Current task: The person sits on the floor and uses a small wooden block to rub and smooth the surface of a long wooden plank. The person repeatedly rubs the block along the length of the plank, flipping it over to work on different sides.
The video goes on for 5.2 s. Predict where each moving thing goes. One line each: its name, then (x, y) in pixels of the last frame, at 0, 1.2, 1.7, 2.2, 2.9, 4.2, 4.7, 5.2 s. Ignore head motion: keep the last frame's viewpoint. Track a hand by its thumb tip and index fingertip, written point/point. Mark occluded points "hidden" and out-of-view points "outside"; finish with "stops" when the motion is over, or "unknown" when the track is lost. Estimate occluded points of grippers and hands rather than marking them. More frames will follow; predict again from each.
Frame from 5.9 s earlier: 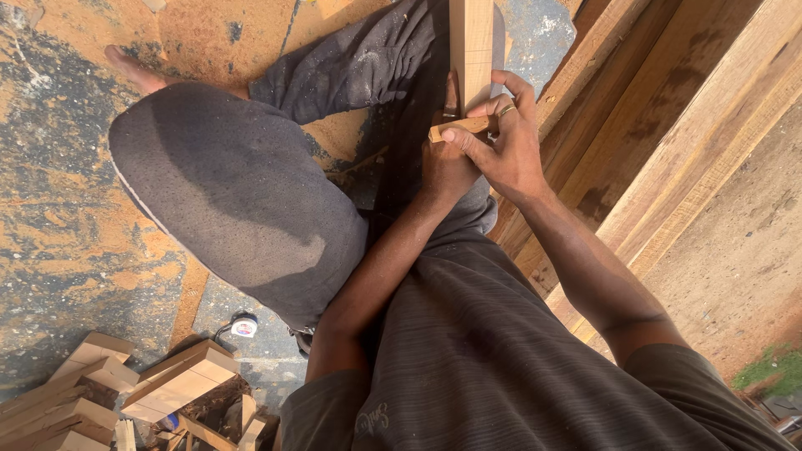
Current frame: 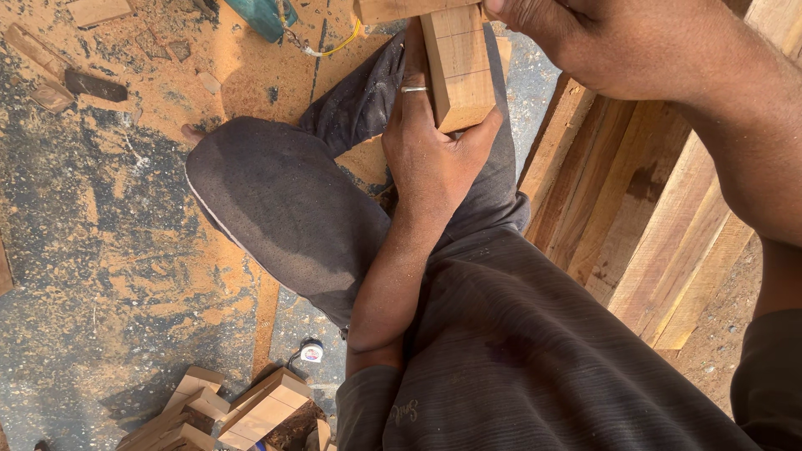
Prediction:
long pale wooden plank: (456, 63) (473, 65) (482, 77) (459, 19) (547, 24) (431, 107) (483, 174) (497, 178)
small wooden rubbing block: (414, 8) (426, 8) (448, 16) outside (543, 152) (542, 111) (572, 167) (542, 118)
left hand: (495, 107)/(438, 60) (505, 113)/(423, 41) (510, 121)/(428, 45) (502, 148)/(438, 80) outside (405, 87)/(419, 71) (181, 118)/(223, 53) (279, 63)/(321, 19)
right hand: (504, 17)/(515, 21) (532, 13)/(543, 22) (524, 13)/(528, 14) outside (581, 205)/(599, 159) (533, 204)/(550, 124) (569, 221)/(574, 182) (558, 146)/(552, 118)

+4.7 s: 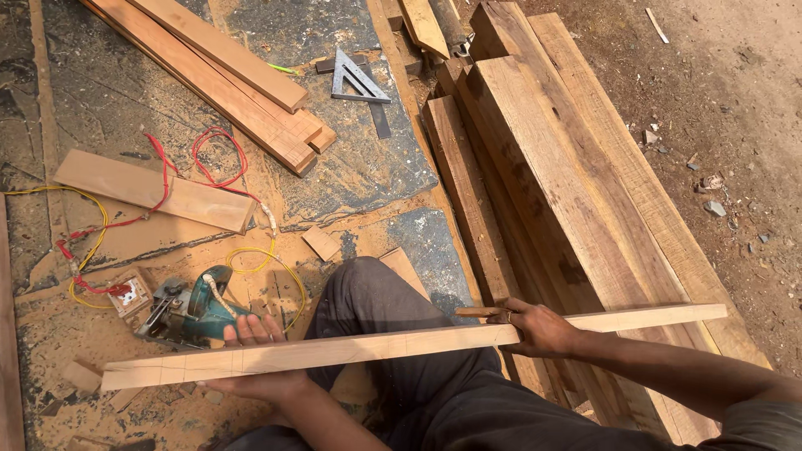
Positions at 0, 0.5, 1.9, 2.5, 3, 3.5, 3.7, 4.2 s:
long pale wooden plank: (420, 341) (434, 339) (346, 358) (342, 363) (358, 355) (407, 293) (395, 288) (397, 255)
small wooden rubbing block: (481, 312) (424, 289) (259, 386) (250, 365) (474, 317) (587, 348) (551, 340) (590, 386)
left hand: (207, 384)/(234, 333) (269, 327)/(291, 294) (268, 368)/(285, 337) (256, 381)/(291, 337) (258, 360)/(290, 324) (314, 271)/(315, 257) (377, 302)/(392, 283) (410, 262)/(412, 271)
right hand: (504, 350)/(490, 321) (440, 300)/(429, 287) (276, 404)/(256, 374) (268, 374)/(253, 344) (437, 315)/(436, 310) (544, 349)/(559, 331) (503, 335)/(514, 333) (555, 382)/(545, 343)

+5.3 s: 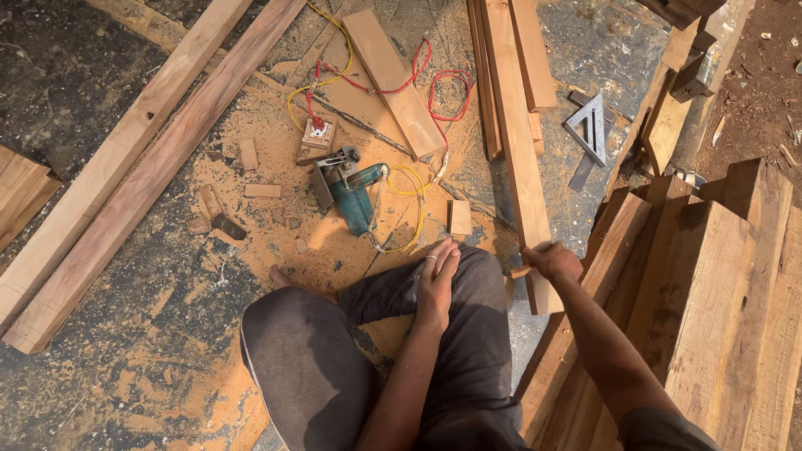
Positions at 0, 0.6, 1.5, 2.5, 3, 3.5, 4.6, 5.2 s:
long pale wooden plank: (519, 144) (513, 82) stops
small wooden rubbing block: (521, 271) (461, 218) (455, 209) (479, 250) (519, 355) (515, 425) (497, 320) (484, 346)
long reddish wooden plank: (163, 169) (163, 169) (129, 225) (304, 190) (396, 196) (420, 226) (476, 294) (483, 293)
left hand: (450, 252)/(448, 239) (411, 326)/(399, 289) (94, 313)/(51, 303) (315, 264)/(321, 263) (392, 214)/(391, 211) (418, 222)/(433, 222) (459, 261)/(480, 266) (462, 271)/(478, 271)
right hand: (524, 253)/(550, 261) (462, 192)/(463, 196) (436, 192)/(445, 195) (466, 217)/(457, 218) (476, 310)/(434, 302) (475, 394)/(445, 357) (511, 337)/(508, 324) (470, 349)/(486, 339)

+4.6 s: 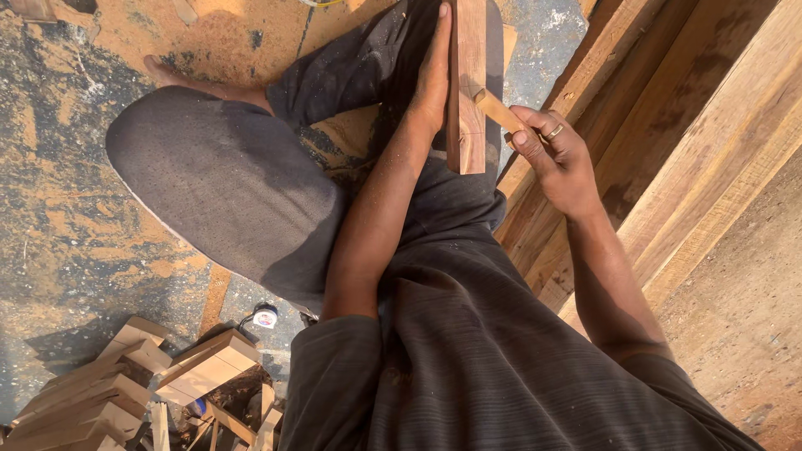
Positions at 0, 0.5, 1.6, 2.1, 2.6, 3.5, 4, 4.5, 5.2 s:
small wooden rubbing block: (500, 113) (478, 153) (464, 150) (462, 116) (501, 189) (555, 290) (577, 262) (599, 235) (335, 148)
long reddish wooden plank: (469, 75) (480, 77) (472, 99) (470, 87) (476, 93) (510, 77) (458, 81) (417, 127) (389, 145)
left hand: (442, 16)/(475, 19) (447, 34)/(472, 29) (435, 44)/(463, 51) (439, 43)/(467, 54) (444, 38)/(463, 40) (520, 101)/(507, 87) outside (326, 54)/(381, 14) (289, 84)/(347, 47)
right hand: (518, 138)/(514, 117) (460, 162)/(482, 141) (447, 155)/(475, 134) (452, 123)/(478, 109) unknown

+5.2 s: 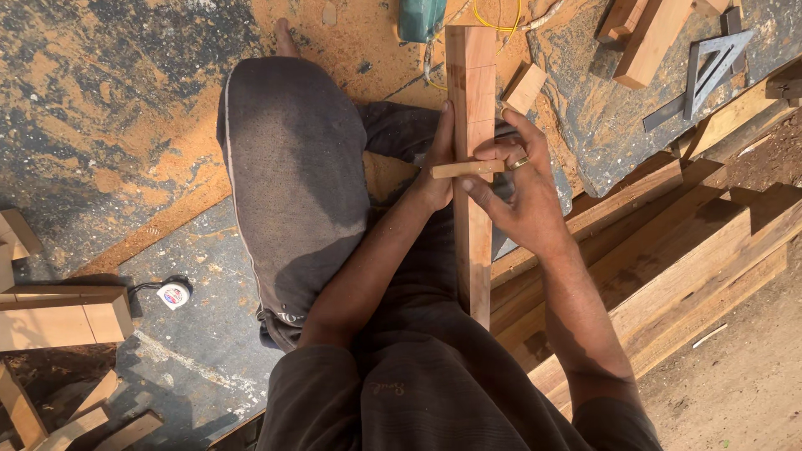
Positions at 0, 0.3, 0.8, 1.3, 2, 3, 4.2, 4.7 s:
small wooden rubbing block: (469, 168) (464, 173) (458, 190) (464, 75) (458, 167) (491, 349) (692, 73) (612, 177)
long reddish wooden plank: (474, 194) (465, 160) (467, 167) (472, 168) (466, 192) (470, 204) (646, 113) (612, 124)
left hand: (441, 105)/(494, 113) (430, 78)/(480, 98) (440, 88)/(478, 104) (442, 92)/(481, 98) (451, 98)/(489, 116) (446, 98)/(490, 124) (542, 234)/(546, 251) (550, 188)/(554, 168)
right hand: (466, 181)/(480, 155) (443, 184)/(468, 161) (435, 208)/(466, 174) (436, 110)/(478, 80) (434, 152)/(472, 126) (475, 356)/(482, 338) (693, 57)/outside (644, 169)/(621, 173)

